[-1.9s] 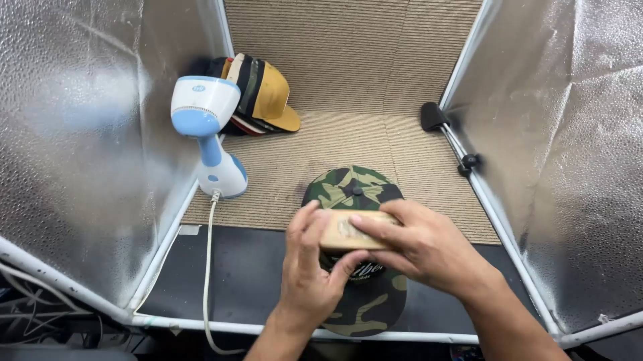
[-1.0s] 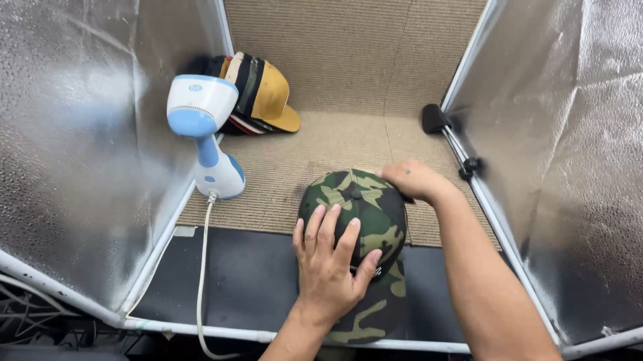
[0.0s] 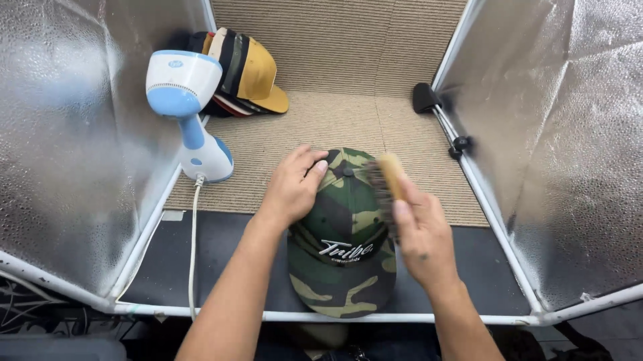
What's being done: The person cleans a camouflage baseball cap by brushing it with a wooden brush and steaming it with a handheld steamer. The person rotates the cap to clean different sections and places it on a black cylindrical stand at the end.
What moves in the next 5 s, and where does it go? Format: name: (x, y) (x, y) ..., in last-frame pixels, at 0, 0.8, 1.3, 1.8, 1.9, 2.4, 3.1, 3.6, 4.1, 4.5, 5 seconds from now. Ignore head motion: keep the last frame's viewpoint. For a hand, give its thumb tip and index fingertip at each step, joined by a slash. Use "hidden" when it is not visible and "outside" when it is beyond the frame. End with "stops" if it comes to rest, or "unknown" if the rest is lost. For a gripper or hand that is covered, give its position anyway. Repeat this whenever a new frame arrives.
wooden bristle brush: (390, 191) (366, 174) (368, 200) (352, 212) (395, 184) (412, 248) (424, 268) (416, 265) (316, 302) (435, 250) (358, 281)
left hand: (322, 164)/(325, 154) (337, 155)/(338, 150) (338, 160)/(337, 150) (334, 159)/(335, 155) (335, 157)/(336, 155) (333, 158)/(335, 153) (334, 157)/(336, 153) (335, 156)/(337, 154) (336, 157)/(338, 154) (335, 157)/(336, 157) (335, 158)/(337, 152)
right hand: (399, 205)/(400, 176) (377, 191)/(377, 164) (378, 233)/(383, 206) (356, 236)/(354, 209) (403, 205)/(408, 180) (414, 277)/(422, 257) (430, 292)/(427, 265) (425, 288)/(426, 264) (319, 329)/(312, 298) (441, 275)/(445, 243) (373, 290)/(364, 270)

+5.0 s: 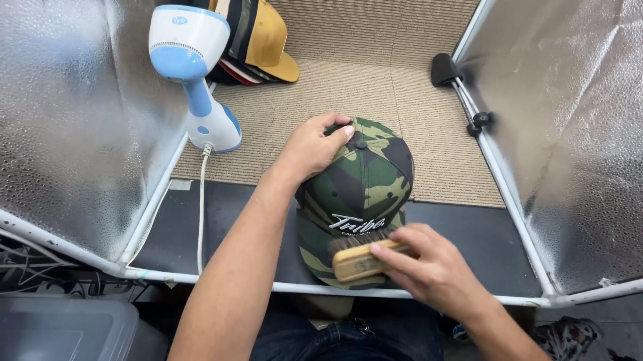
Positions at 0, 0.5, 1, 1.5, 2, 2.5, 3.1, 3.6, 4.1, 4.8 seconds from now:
wooden bristle brush: (368, 257) (399, 196) (345, 251) (417, 192) (363, 188) (435, 178) (410, 136) (415, 169) (389, 101) (393, 119)
left hand: (349, 129)/(351, 122) (351, 129)/(350, 122) (350, 129)/(351, 122) (351, 131)/(351, 123) (352, 130)/(351, 116) (359, 127)/(352, 123) (349, 121)/(341, 126) (366, 169)/(344, 143) (365, 174)/(311, 141) (364, 171)/(306, 133)
right hand: (383, 266)/(375, 246) (405, 215)/(415, 195) (361, 260)/(348, 241) (419, 219)/(443, 178) (374, 219)/(379, 173) (448, 178)/(451, 160) (421, 145)/(422, 128) (397, 147)/(393, 159) (393, 110)/(395, 99) (408, 115)/(402, 104)

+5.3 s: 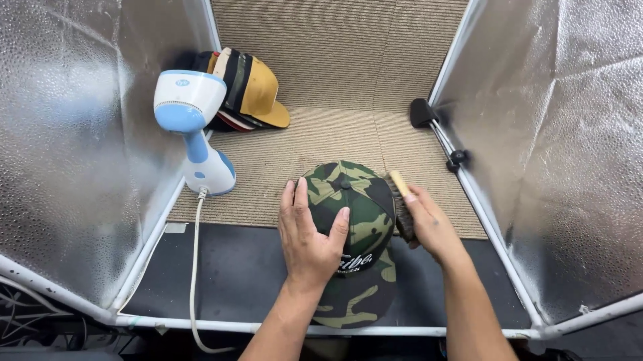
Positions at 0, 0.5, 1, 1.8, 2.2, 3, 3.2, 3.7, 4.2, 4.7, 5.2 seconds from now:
wooden bristle brush: (403, 207) (372, 203) (407, 239) (395, 175) (361, 184) (346, 144) (351, 153) (342, 156) (348, 154) (314, 176) (280, 224)
left hand: (346, 210)/(301, 179) (342, 213)/(303, 184) (342, 215)/(304, 185) (394, 236)/(366, 192) (358, 211)/(360, 177) (349, 156)/(341, 152) (346, 154)/(345, 152) (333, 156)/(340, 150) (344, 145)/(345, 147) (318, 184)/(316, 176) (275, 228)/(271, 220)
right hand: (408, 196)/(404, 189) (385, 225)/(384, 193) (418, 235)/(410, 229) (375, 206)/(417, 178) (349, 254)/(353, 231) (347, 263)/(354, 233) (345, 261)/(352, 231) (345, 261)/(352, 231) (344, 260)/(351, 231) stops

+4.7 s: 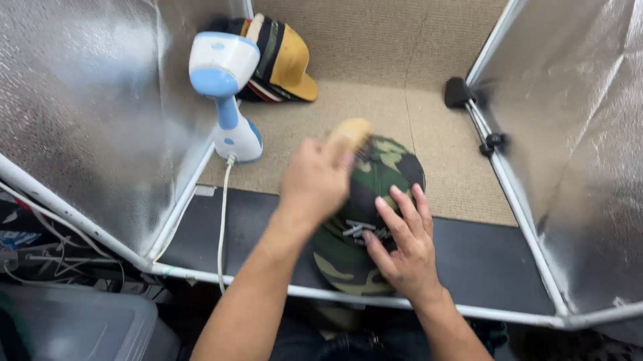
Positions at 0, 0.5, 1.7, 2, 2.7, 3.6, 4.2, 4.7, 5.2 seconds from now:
wooden bristle brush: (344, 145) (304, 193) (355, 190) (317, 174) (339, 212) (329, 250) (405, 273) (402, 263) (361, 234)
left hand: (348, 153)/(346, 146) (300, 196)/(296, 189) (356, 221)/(346, 188) (317, 184)/(305, 164) (339, 241)/(326, 218) (308, 242)/(324, 236) (319, 236)/(336, 232) (342, 251)/(341, 236) (341, 251)/(337, 238)
right hand: (368, 234)/(378, 205) (364, 234)/(377, 205) (358, 244)/(406, 193) (352, 242)/(407, 187) (363, 248)/(410, 193) (319, 271)/(322, 237) (407, 298)/(422, 255) (405, 282)/(411, 244) (363, 257)/(368, 215)

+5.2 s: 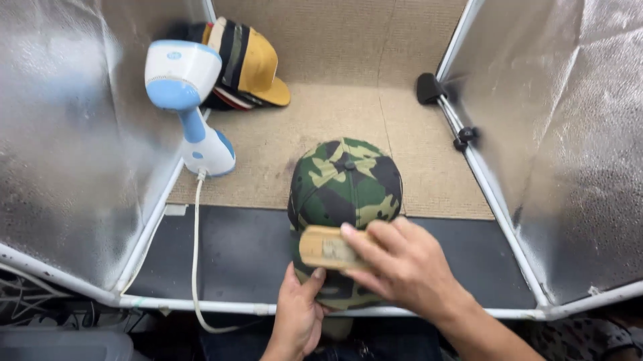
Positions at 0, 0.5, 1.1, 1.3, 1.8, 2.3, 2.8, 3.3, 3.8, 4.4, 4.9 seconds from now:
camouflage baseball cap: (346, 221) (346, 221) (347, 224) (346, 223) (348, 225) (347, 223) (346, 224) (346, 222) (348, 222) (354, 182) (351, 174)
wooden bristle brush: (340, 249) (353, 172) (326, 164) (357, 126) (368, 132) (379, 139) (413, 217) (441, 191) (455, 190) stops
left hand: (322, 264)/(318, 250) (323, 265)/(320, 250) (322, 266)/(317, 257) (320, 266)/(315, 257) (320, 266)/(316, 255) (320, 266)/(315, 255) (320, 267)/(314, 254) (309, 264)/(289, 247) (298, 209)/(283, 193) (312, 161)/(301, 158) (205, 102)/(166, 105)
right hand: (344, 271)/(346, 227) (358, 200)/(367, 164) (332, 183)/(335, 152) (356, 122)/(366, 121) (370, 143)/(380, 161) (388, 128)/(384, 141) (425, 207)/(418, 206) (443, 186)/(442, 196) (405, 171)/(382, 165) (396, 133)/(386, 142) (383, 143)/(391, 118)

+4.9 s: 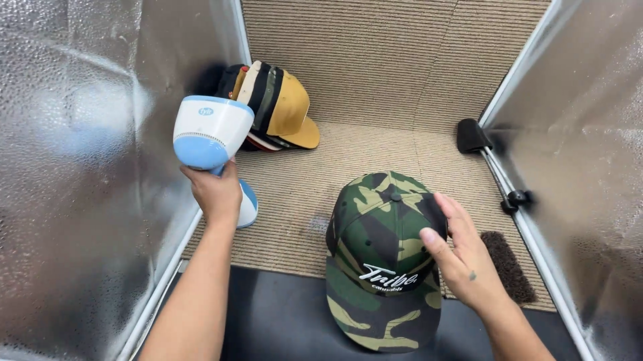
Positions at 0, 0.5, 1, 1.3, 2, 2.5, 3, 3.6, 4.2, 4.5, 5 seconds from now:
camouflage baseball cap: (386, 259) (385, 249) (388, 242) (384, 239) stops
white and blue handheld steamer: (215, 163) (297, 152) (313, 131) (348, 120) (340, 110) (347, 112) (315, 110) (389, 108) (296, 124) (321, 125) (298, 128)
left hand: (230, 157)/(190, 159) (315, 157)/(293, 127) (342, 149)/(338, 127) (379, 145)/(372, 134) (369, 144)/(365, 129) (365, 136)/(365, 134) (339, 147)/(336, 132) (410, 149)/(414, 133) (320, 158)/(316, 147) (349, 149)/(344, 136) (331, 154)/(325, 140)
right hand: (427, 231)/(435, 194) (387, 247)/(406, 196) (390, 255)/(412, 198) (388, 257)/(422, 199) (389, 259)/(421, 206) (389, 252)/(419, 203) (389, 254)/(424, 201) (386, 258)/(421, 203) (393, 258)/(426, 204) (393, 254)/(426, 203) (397, 253)/(428, 202)

